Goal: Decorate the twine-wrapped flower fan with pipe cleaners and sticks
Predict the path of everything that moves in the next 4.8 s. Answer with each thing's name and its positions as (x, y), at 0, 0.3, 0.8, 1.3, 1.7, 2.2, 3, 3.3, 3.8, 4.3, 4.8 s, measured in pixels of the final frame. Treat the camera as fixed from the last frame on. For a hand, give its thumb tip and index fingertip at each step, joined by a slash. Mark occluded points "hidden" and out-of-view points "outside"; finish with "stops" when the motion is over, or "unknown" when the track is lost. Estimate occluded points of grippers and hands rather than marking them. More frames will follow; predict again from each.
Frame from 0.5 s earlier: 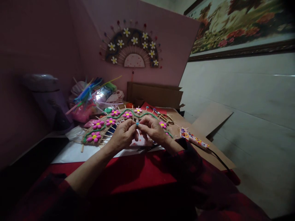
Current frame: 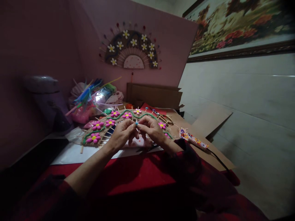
left hand: (138, 123)/(136, 128) (137, 123)/(136, 129) (137, 128)/(135, 134) (135, 129)/(134, 134) (135, 123)/(134, 130) (135, 123)/(136, 127) (135, 124)/(136, 128) (134, 125)/(135, 129) (135, 128)/(135, 132) (134, 121)/(132, 129) (135, 123)/(133, 129)
right hand: (137, 124)/(140, 125) (137, 124)/(138, 127) (137, 129)/(138, 132) (136, 130)/(137, 133) (136, 124)/(137, 130) (137, 122)/(137, 124) (137, 124)/(135, 125) (137, 125)/(135, 126) (138, 127)/(136, 131) (138, 123)/(135, 124) (137, 126)/(134, 126)

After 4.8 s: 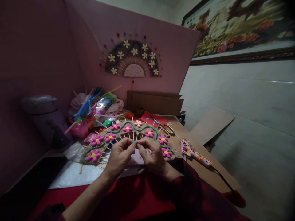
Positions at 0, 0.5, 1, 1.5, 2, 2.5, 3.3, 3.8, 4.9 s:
floral patterned hot glue gun: (194, 153) (194, 153) (194, 153) (194, 153) (194, 153) (194, 153) (194, 153) (190, 150) (160, 154)
left hand: (137, 142)/(135, 149) (137, 144)/(138, 148) (137, 144)/(138, 147) (137, 141)/(135, 146) (135, 142)/(135, 147) (137, 144)/(137, 148) (136, 140)/(135, 145) (135, 140)/(132, 139) (137, 143)/(137, 147)
right hand: (139, 146)/(135, 145) (139, 144)/(137, 145) (137, 143)/(137, 144) (140, 143)/(137, 142) (140, 147)/(133, 141) (139, 145)/(134, 144) (153, 136)/(150, 133) (194, 154)/(188, 146) (160, 165)/(162, 177)

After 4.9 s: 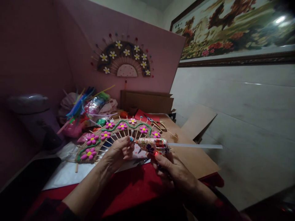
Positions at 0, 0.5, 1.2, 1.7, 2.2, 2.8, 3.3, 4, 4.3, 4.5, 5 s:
floral patterned hot glue gun: (154, 145) (153, 147) (152, 146) (152, 145) (152, 146) (151, 147) (149, 150) (148, 151) (148, 152) (151, 149) (153, 150)
right hand: (155, 154)/(156, 165) (149, 156)/(152, 164) (147, 156)/(150, 160) (148, 155)/(149, 159) (148, 155)/(149, 160) (146, 157)/(145, 163) (146, 160)/(142, 150) unknown

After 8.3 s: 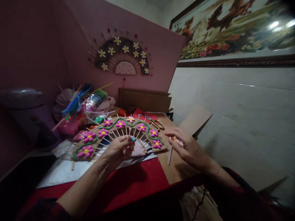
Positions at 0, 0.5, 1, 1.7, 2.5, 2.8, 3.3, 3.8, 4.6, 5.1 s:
small blue pipe cleaner coil: (133, 139) (134, 141) (134, 140) (134, 138) (131, 134) (129, 133) (131, 111) hidden hidden hidden
left hand: (133, 137)/(133, 142) (134, 138)/(135, 142) (134, 138)/(135, 142) (134, 138)/(133, 143) (132, 134)/(131, 138) (131, 132)/(128, 137) (129, 110)/(129, 112) (110, 106)/(111, 109) (98, 118)/(101, 118) (97, 118)/(103, 118)
right hand: (171, 141)/(166, 136) (137, 145)/(134, 134) (136, 143)/(135, 132) (136, 140)/(135, 131) (137, 137)/(138, 126) (139, 127)/(138, 126) (141, 132)/(139, 132) (139, 136)/(137, 137) (138, 138)/(136, 139) (138, 138)/(135, 139)

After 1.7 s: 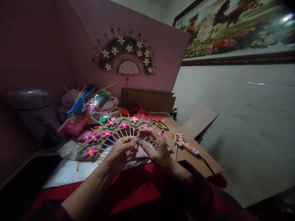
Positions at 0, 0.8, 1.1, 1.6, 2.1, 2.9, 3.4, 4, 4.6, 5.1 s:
small blue pipe cleaner coil: (138, 139) (136, 135) (134, 134) (135, 111) hidden hidden hidden hidden hidden hidden
left hand: (139, 139)/(137, 144) (137, 135)/(135, 139) (135, 133)/(132, 138) (133, 110)/(133, 112) (114, 106)/(115, 109) (102, 118)/(105, 118) (101, 118)/(107, 117) (101, 119)/(108, 117) stops
right hand: (141, 141)/(140, 132) (142, 138)/(143, 127) (144, 127)/(143, 126) (145, 132)/(143, 132) (144, 136)/(141, 137) (142, 139)/(140, 140) (142, 139)/(140, 140) (134, 163)/(132, 146) stops

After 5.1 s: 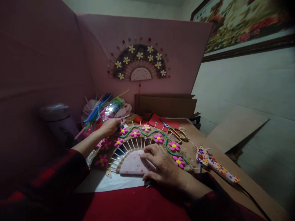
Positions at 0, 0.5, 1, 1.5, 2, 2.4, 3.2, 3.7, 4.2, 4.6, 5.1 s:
left hand: (115, 126)/(121, 126) (117, 124)/(121, 124) (119, 124)/(122, 124) (122, 124)/(123, 124) (119, 125)/(122, 123) stops

